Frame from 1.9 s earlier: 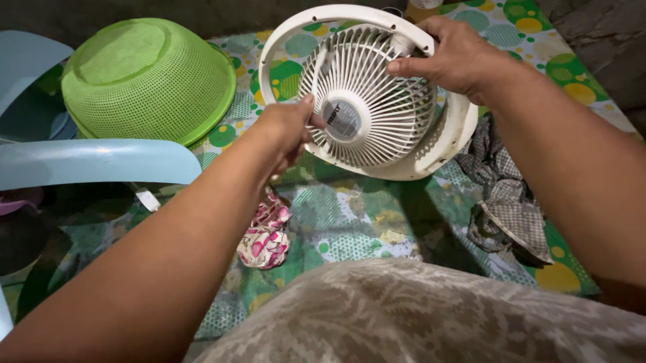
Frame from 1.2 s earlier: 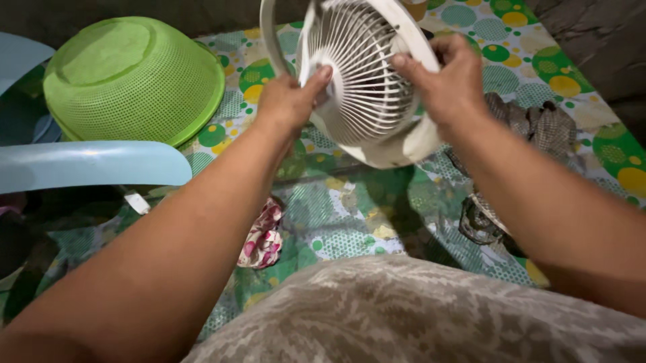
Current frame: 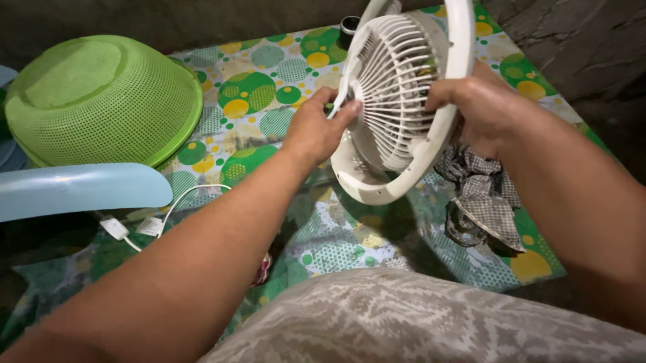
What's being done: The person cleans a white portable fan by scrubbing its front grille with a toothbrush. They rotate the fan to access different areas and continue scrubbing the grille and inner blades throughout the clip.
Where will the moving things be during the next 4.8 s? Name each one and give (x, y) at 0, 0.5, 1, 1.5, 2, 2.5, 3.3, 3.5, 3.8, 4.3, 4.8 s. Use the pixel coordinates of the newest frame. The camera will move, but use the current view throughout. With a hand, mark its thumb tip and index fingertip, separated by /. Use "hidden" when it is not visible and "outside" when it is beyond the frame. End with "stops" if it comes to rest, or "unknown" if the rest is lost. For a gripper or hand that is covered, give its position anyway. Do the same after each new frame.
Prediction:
white portable fan: (402, 96) (390, 86) (408, 96) (406, 95) (411, 101) (410, 101) (414, 107) (415, 108) (413, 109) (413, 110) (405, 113)
white toothbrush: (346, 79) (338, 77) (357, 78) (358, 90) (365, 100) (348, 101) (364, 117) (370, 113) (359, 113) (367, 110) (361, 94)
left hand: (359, 106)/(343, 99) (340, 106)/(330, 116) (338, 104)/(343, 118) (341, 116)/(344, 136) (352, 126)/(355, 148) (336, 123)/(333, 142) (349, 141)/(353, 164) (355, 141)/(356, 163) (345, 133)/(344, 155) (357, 134)/(363, 159) (347, 119)/(352, 143)
right hand: (425, 99)/(425, 88) (400, 93)/(425, 87) (423, 87)/(408, 81) (436, 98)/(413, 90) (442, 107)/(421, 101) (444, 115)/(423, 90) (464, 114)/(439, 102) (463, 114)/(440, 103) (463, 117)/(439, 104) (458, 124)/(431, 107) (453, 114)/(422, 105)

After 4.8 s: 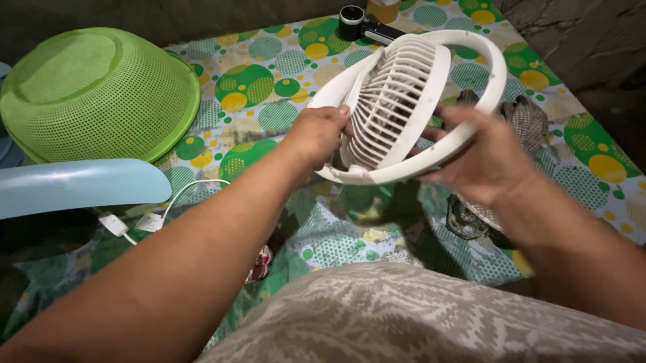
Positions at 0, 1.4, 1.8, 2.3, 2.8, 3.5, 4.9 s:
white portable fan: (403, 105) (383, 125) (383, 123) (382, 120) (397, 100) (392, 98) (385, 103)
white toothbrush: (357, 86) (338, 115) (340, 120) (361, 125) (338, 87) (357, 92) (322, 82)
left hand: (344, 111)/(349, 136) (325, 136)/(327, 154) (320, 145)/(323, 168) (336, 147)/(334, 165) (305, 94)/(298, 106) (323, 88)/(316, 96) (289, 83)/(282, 92)
right hand: (452, 106)/(420, 96) (441, 137)/(413, 106) (443, 130)/(413, 101) (441, 126)/(412, 97) (461, 65)/(426, 68) (457, 68)/(424, 64) (448, 81)/(422, 72)

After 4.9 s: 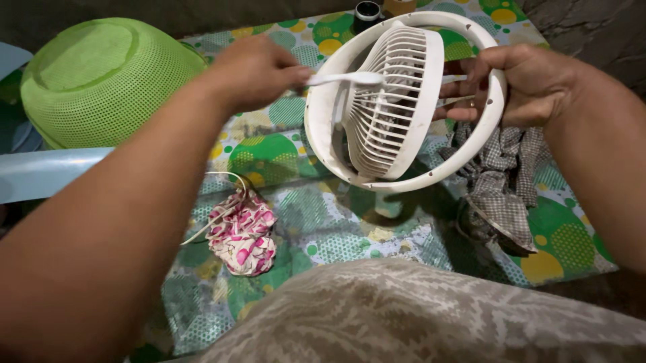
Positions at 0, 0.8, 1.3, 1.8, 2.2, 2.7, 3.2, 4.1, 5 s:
white portable fan: (401, 101) (402, 100) (402, 98) (404, 103) (403, 104) (399, 104) (401, 102) (389, 106) (379, 111)
white toothbrush: (338, 78) (384, 79) (376, 74) (362, 79) (325, 103) (351, 89) (397, 79) (327, 76) (349, 91)
left hand: (306, 77)/(298, 86) (352, 73)/(339, 85) (339, 72)/(329, 83) (328, 82)/(321, 92) (307, 110)/(305, 123) (324, 92)/(320, 100) (363, 76)/(352, 76) (301, 80)/(298, 87) (320, 93)/(313, 101)
right hand: (465, 80)/(439, 71) (468, 81)/(443, 66) (468, 83)/(439, 67) (476, 87)/(443, 68) (478, 93)/(440, 69) (474, 87)/(440, 70) (469, 90)/(431, 69) (454, 91)/(449, 51) (446, 112)/(438, 59)

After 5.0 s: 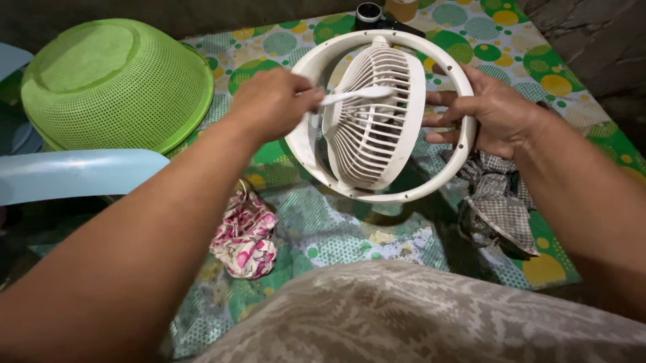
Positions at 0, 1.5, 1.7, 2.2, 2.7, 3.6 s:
white toothbrush: (349, 96) (285, 119) (340, 99) (348, 118) (355, 114) (309, 100)
left hand: (320, 98)/(314, 105) (269, 123)/(265, 131) (309, 108)/(307, 115) (317, 122)/(312, 131) (321, 118)/(317, 123) (288, 103)/(279, 108)

